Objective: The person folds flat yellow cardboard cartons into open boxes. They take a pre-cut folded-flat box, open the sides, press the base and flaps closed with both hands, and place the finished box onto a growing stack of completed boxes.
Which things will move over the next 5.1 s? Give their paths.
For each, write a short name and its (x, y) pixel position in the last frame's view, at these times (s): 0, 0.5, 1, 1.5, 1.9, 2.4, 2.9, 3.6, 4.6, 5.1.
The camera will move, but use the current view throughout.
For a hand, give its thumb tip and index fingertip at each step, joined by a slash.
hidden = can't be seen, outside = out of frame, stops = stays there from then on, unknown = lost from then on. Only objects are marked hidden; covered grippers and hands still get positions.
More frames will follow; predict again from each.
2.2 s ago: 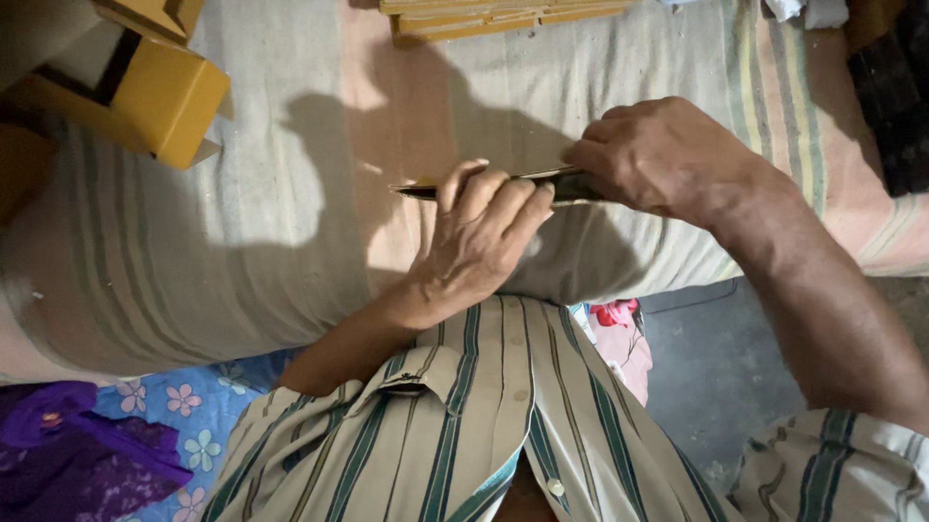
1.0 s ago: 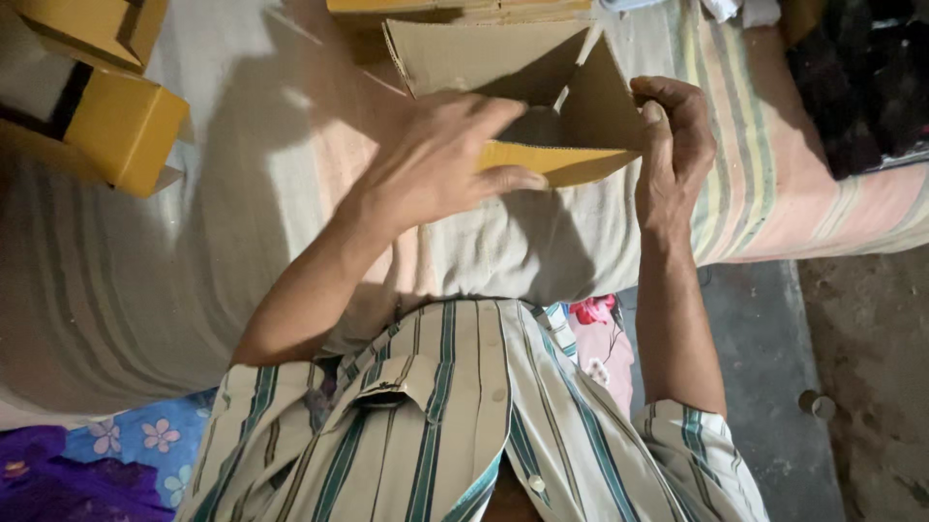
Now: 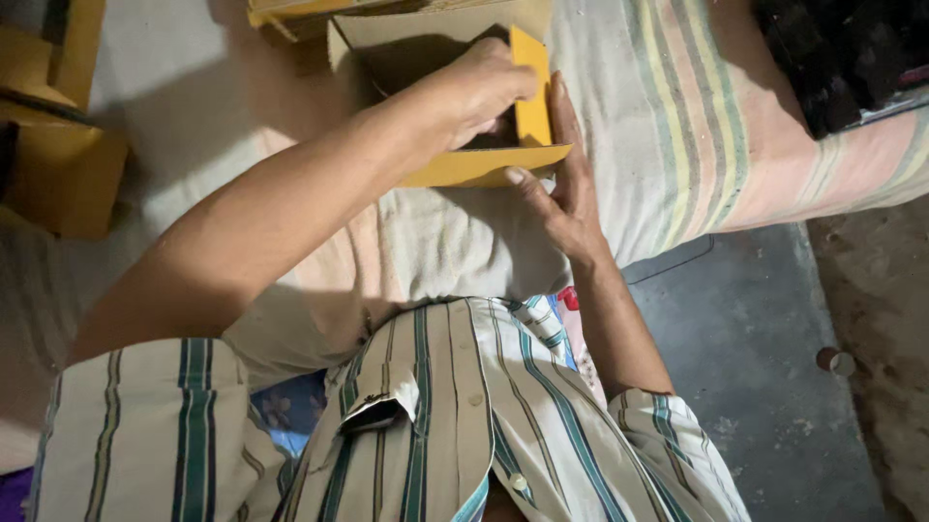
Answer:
yellow cardboard box: (450, 99) (445, 101) (436, 98) (446, 94) (451, 97) (447, 100) (446, 110) (477, 142) (579, 200) (530, 171)
left hand: (537, 88)/(539, 94) (476, 115)/(433, 102) (397, 149)/(321, 64) (412, 151)/(321, 50) (420, 149)/(334, 58) (410, 156)/(330, 57) (318, 69)/(327, 56) (335, 201)/(369, 93) (524, 293)/(511, 112) (489, 265)/(479, 105)
right hand: (508, 174)/(557, 91) (501, 178)/(509, 135) (556, 159)/(503, 125) (424, 121)/(366, 73) (408, 132)/(357, 92) (409, 130)/(358, 95) (418, 160)/(399, 148) (377, 88)/(376, 95) (657, 239)/(633, 214) (533, 192)/(521, 162)

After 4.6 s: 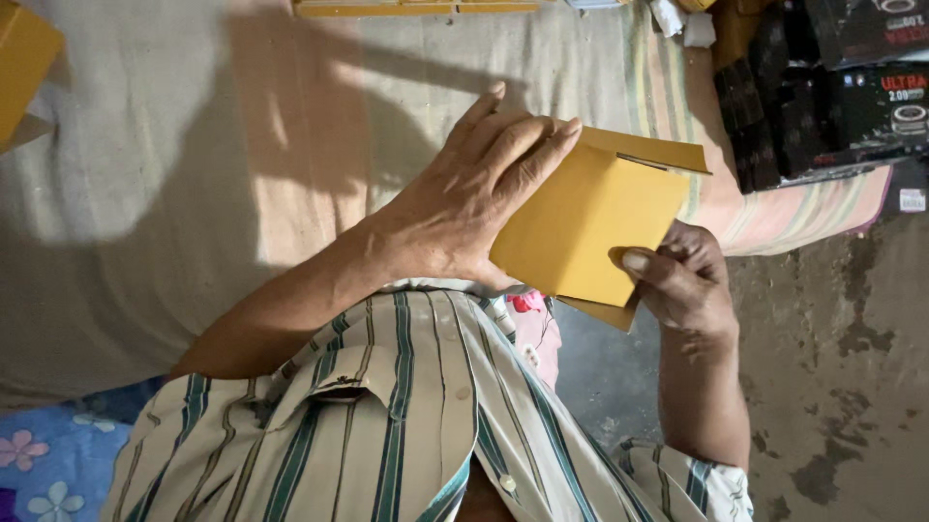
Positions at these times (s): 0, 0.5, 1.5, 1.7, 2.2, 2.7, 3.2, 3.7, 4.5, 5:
yellow cardboard box: (588, 215) (549, 179) (491, 123) (490, 119) (441, 111) (439, 125) (435, 139) (439, 138) (440, 146) (442, 136)
left hand: (522, 293)/(568, 123) (483, 261)/(532, 108) (446, 204)/(448, 143) (438, 197)/(453, 150) (383, 135)/(386, 118) (378, 136)/(312, 55) (376, 108)/(341, 52) (370, 77)/(369, 55) (350, 136)/(399, 90) (428, 121)/(404, 55)
right hand: (640, 260)/(622, 235) (551, 200)/(535, 168) (530, 196)/(530, 154) (550, 184)/(522, 161) (506, 146)/(503, 155) (507, 157)/(553, 84) (511, 94)/(528, 83) (516, 105)/(518, 94) (558, 132)/(480, 100) (563, 112)/(473, 90)

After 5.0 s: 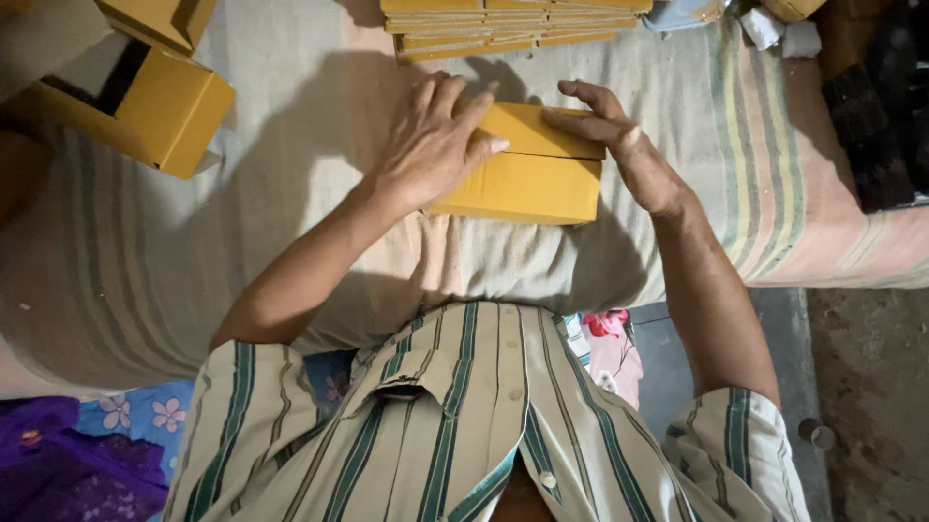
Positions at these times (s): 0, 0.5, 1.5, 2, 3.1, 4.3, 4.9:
yellow cardboard box: (517, 161) (515, 145) (524, 142) (518, 145) (516, 141) (517, 140) (524, 141)
left hand: (504, 148)/(485, 90) (486, 120)/(439, 48) (459, 94)/(441, 56) (458, 99)/(447, 56) (562, 91)/(547, 85) (473, 85)/(465, 89) (484, 82)/(477, 89)
right hand: (635, 133)/(548, 117) (594, 125)/(619, 70) (562, 70)/(596, 17) (533, 70)/(555, 27) (576, 93)/(584, 87) (541, 93)/(550, 85) (563, 73)/(576, 83)

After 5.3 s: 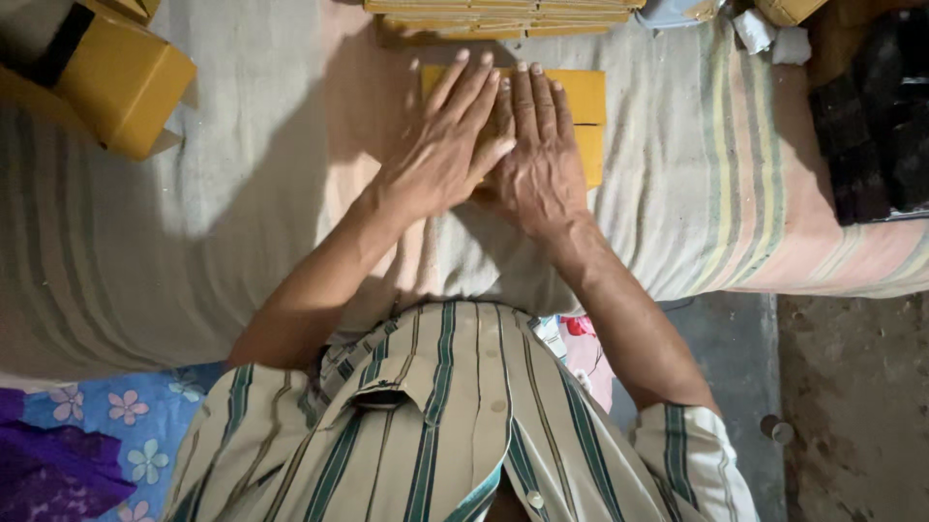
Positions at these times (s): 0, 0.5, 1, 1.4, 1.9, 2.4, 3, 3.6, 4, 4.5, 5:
left hand: (505, 139)/(487, 71) (442, 154)/(469, 108) (437, 158)/(446, 113) (444, 154)/(460, 106) (487, 87)/(491, 41) (507, 46)/(493, 72) (496, 47)/(477, 73) (475, 92)/(462, 41) (464, 171)/(480, 112) (467, 203)/(449, 120) (490, 195)/(456, 125)
right hand: (466, 178)/(505, 82) (555, 189)/(569, 110) (542, 197)/(586, 110) (547, 179)/(569, 114) (507, 84)/(508, 64) (524, 62)/(535, 73) (527, 59)/(543, 75) (555, 78)/(578, 34) (502, 183)/(500, 120) (562, 177)/(572, 129) (539, 180)/(564, 139)

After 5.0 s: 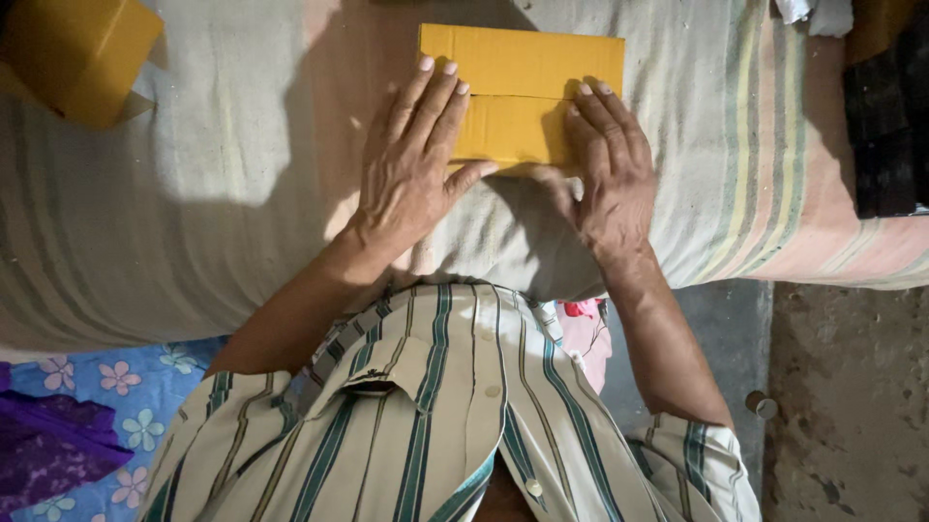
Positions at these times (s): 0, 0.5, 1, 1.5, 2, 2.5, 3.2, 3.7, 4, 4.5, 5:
yellow cardboard box: (520, 97) (521, 104) (515, 153) (509, 117) (498, 110) (489, 108) (472, 108) (474, 106) (478, 106) (474, 114) (475, 124)
left hand: (490, 170)/(456, 91) (453, 89)/(450, 86) (456, 220)/(420, 116) (433, 181)/(422, 153) (444, 136)/(375, 33) (608, 102)/(560, 120) (525, 109)/(514, 90) (367, 123)/(355, 81) (349, 112)/(370, 71) (363, 112)/(368, 60) (357, 124)/(357, 68)
right hand: (545, 157)/(575, 112) (596, 77)/(586, 83) (562, 221)/(611, 153) (567, 190)/(600, 125) (612, 134)/(618, 104) (627, 133)/(574, 104) (577, 128)/(555, 104) (538, 131)/(528, 100) (496, 113)/(484, 98) (429, 130)/(389, 114) (425, 143)/(383, 118)

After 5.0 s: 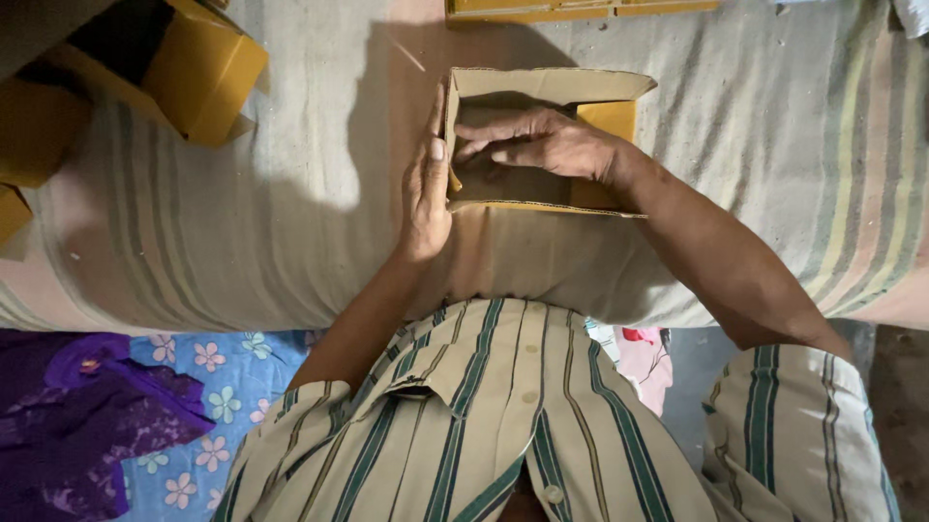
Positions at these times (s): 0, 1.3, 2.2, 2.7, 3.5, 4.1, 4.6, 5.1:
left hand: (433, 142)/(436, 89) (431, 138)/(443, 97) (455, 144)/(496, 112) (505, 182)/(512, 152) (498, 178)/(505, 168) (497, 141)/(459, 71) (519, 85)/(515, 68) (503, 103)/(517, 88)
right hand: (495, 158)/(457, 134) (496, 148)/(457, 114) (529, 112)/(509, 97) (604, 99)/(580, 112) (634, 180)/(635, 192) (630, 155)/(692, 104) (622, 98)/(623, 86) (626, 128)/(614, 103)

